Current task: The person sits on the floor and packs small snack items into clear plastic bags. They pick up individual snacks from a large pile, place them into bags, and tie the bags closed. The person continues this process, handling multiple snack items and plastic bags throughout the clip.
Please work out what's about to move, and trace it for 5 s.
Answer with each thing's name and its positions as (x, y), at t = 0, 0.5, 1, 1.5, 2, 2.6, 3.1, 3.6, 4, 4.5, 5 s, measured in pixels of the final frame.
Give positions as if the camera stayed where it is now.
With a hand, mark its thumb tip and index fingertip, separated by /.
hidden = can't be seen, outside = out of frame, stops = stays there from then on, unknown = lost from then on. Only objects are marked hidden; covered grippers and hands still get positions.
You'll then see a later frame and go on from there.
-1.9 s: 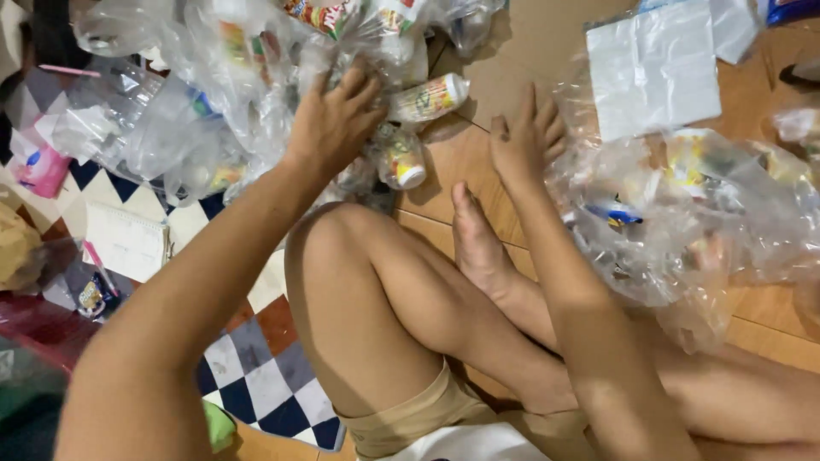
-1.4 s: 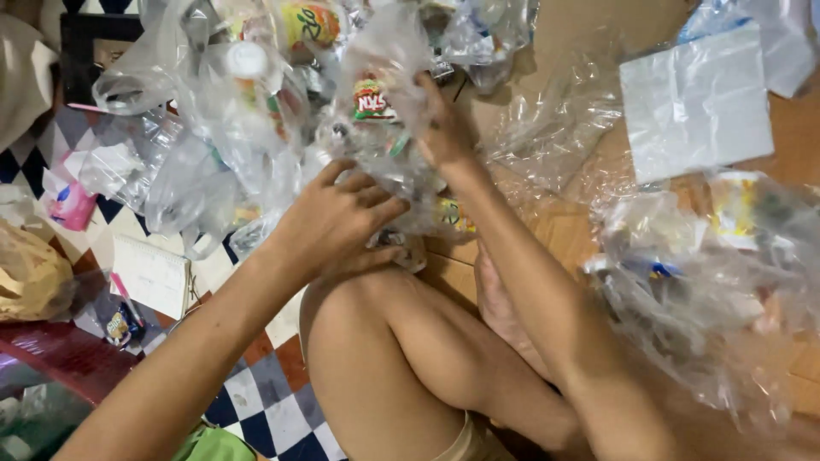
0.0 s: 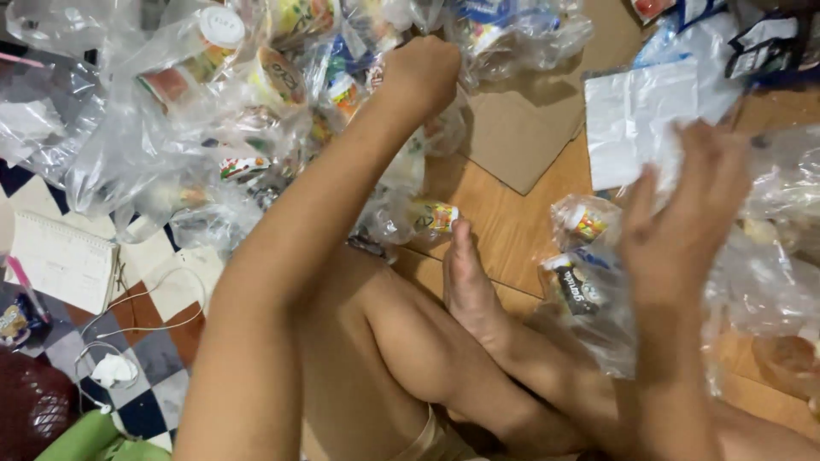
clear pack of red-orange snack packets: hidden hidden outside outside (612, 21) (614, 66) stops
clear bag with yellow cup and blue-green packet: hidden hidden hidden hidden (481, 98) (481, 98) (451, 112) (472, 99) (503, 188) (512, 256) (525, 271)
clear bag with light blue snack packet: (512, 26) (550, 20) (454, 32) (411, 87) stops
left hand: (454, 89)/(437, 73) (494, 20)/(462, 18) (495, 81)/(503, 45) (548, 5)/outside (708, 30)/(681, 8) (415, 70)/(431, 54) (349, 80)/(366, 77) (308, 56)/(296, 29) (502, 153)/(495, 136) (479, 240)/(468, 242) (517, 259)/(518, 260)
right hand: (650, 174)/(666, 134) (496, 238)/(503, 212) (490, 243)/(493, 216) (489, 246)/(495, 224) (489, 247)/(497, 217) (482, 249)/(491, 220) (481, 134)/(466, 113) (485, 76)/(480, 64) (503, 202)/(489, 176) (530, 314)/(543, 308) (653, 306)/(654, 325)

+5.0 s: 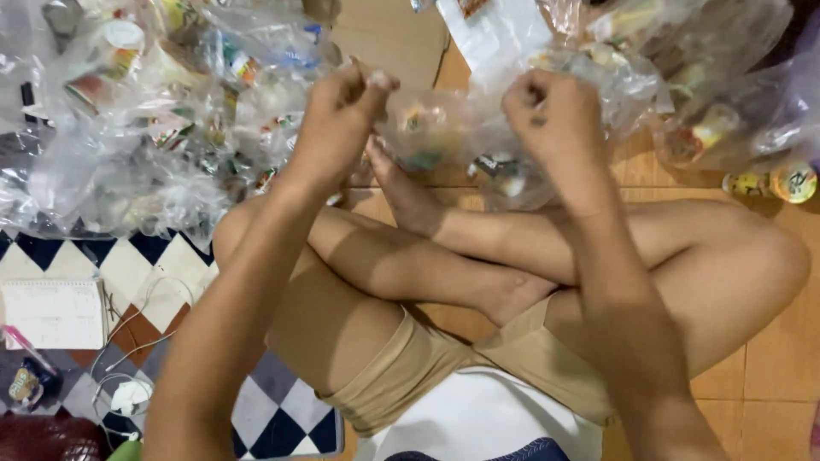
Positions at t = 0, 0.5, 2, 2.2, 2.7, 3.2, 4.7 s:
clear bag with yellow cup and blue-green packet: (425, 125) (460, 133) (443, 159) stops
left hand: (385, 82)/(397, 96) (468, 184)/(480, 181) outside outside (337, 40)/(346, 1) outside outside
right hand: (512, 92)/(521, 108) (501, 87)/(497, 70) (424, 211)/(432, 224) (434, 195)/(428, 193) (433, 194)/(426, 191) (429, 189)/(426, 188) outside

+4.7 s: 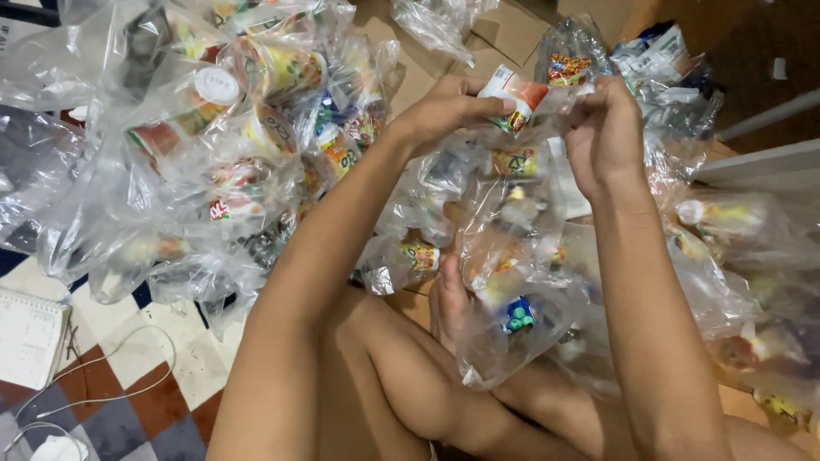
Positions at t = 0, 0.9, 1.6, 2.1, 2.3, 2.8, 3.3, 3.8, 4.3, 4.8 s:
clear bag with red snack packet and drink cup: (519, 105) (546, 181) (578, 334) outside outside outside (528, 450) (537, 437) (526, 419) (517, 406)
left hand: (514, 105)/(516, 105) (535, 184)/(550, 141) (455, 298)/(405, 314) outside outside (538, 443)/(564, 435) (528, 451)/(515, 422) (523, 436)/(535, 442) (544, 450)/(535, 441) (490, 418)/(483, 414)
right hand: (586, 104)/(600, 102) (685, 164)/(680, 146) outside outside outside outside/(532, 443) outside/(521, 438) (554, 429)/(544, 431) (562, 423)/(549, 446) (581, 424)/(568, 409)

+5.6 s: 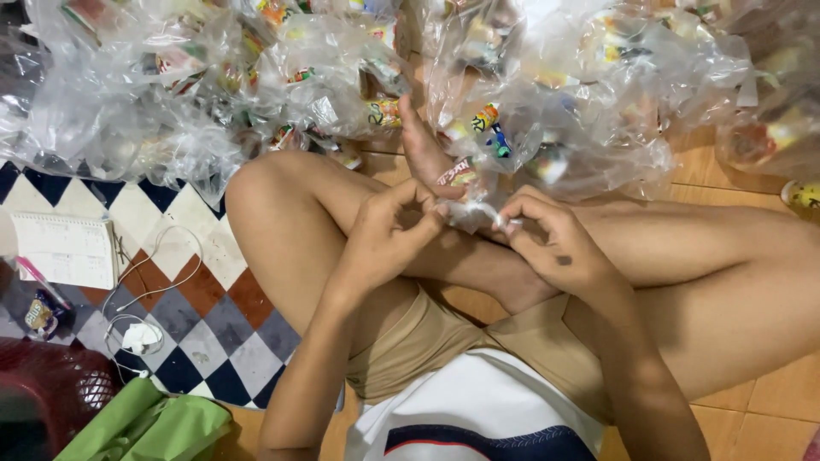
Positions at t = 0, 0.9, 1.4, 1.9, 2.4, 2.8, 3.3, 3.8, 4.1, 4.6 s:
clear bag with red snack packet and drink cup: (464, 192) (477, 185) (475, 190) (489, 210) (502, 205) (498, 202) (493, 206) (498, 202) (494, 200) (490, 202)
left hand: (453, 211)/(439, 218) (477, 189)/(455, 144) (457, 202)/(464, 192) (487, 199)/(479, 226) (497, 195)/(511, 179) (494, 192)/(493, 178) (499, 198)/(500, 182) (490, 192)/(478, 172) (493, 196)/(476, 175) (487, 193)/(495, 180)
right hand: (510, 228)/(498, 223) (497, 193)/(496, 176) (508, 191)/(495, 185) (558, 187)/(534, 191) (517, 207)/(511, 183) (516, 198)/(522, 188) (508, 204)/(509, 198) (504, 204)/(509, 176) (492, 201)/(497, 177) (499, 202)/(494, 190)

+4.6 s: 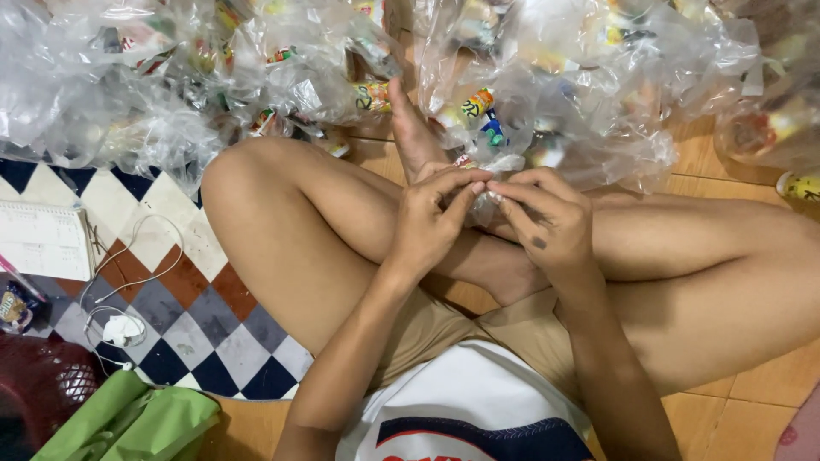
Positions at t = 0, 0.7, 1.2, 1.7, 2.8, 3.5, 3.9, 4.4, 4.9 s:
clear bag with red snack packet and drink cup: (484, 195) (483, 207) (470, 194) (480, 192) (478, 165) (482, 174) stops
left hand: (481, 186)/(490, 171) (484, 214)/(500, 196) (478, 203)/(476, 192) (486, 201)/(486, 208) (486, 187)/(479, 189) (496, 191)/(491, 178) (493, 199)/(487, 186) (485, 198)/(482, 183) (477, 196)/(475, 193)
right hand: (493, 195)/(488, 183) (494, 204)/(510, 196) (487, 191)/(486, 184) (513, 205)/(508, 205) (511, 184)/(503, 180) (502, 183)/(496, 178) (503, 201)/(493, 189) (503, 188)/(496, 167) (498, 200)/(501, 186)

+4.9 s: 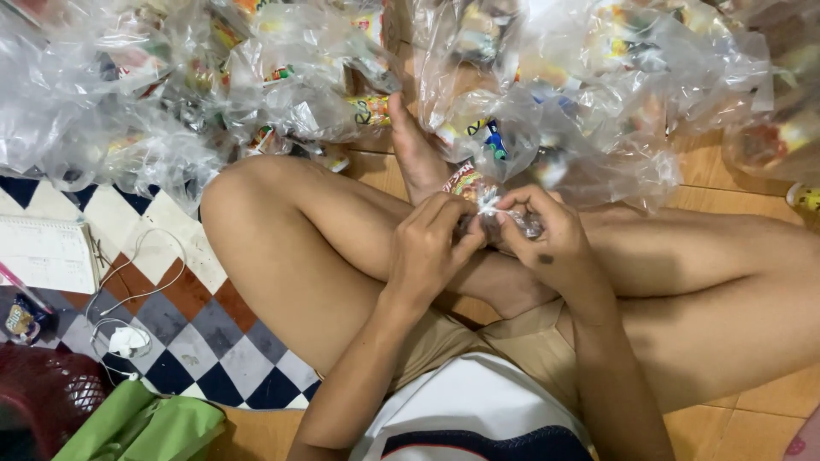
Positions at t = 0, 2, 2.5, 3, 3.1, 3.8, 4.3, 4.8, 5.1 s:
clear bag with red snack packet and drink cup: (480, 196) hidden hidden outside outside (101, 219) stops
right hand: (498, 222)/(502, 209) (673, 205)/(684, 182) (689, 191)/(709, 171) (294, 135)/(292, 84) (285, 143)/(298, 87) (635, 191)/(627, 187) (546, 112)/(534, 110) outside outside

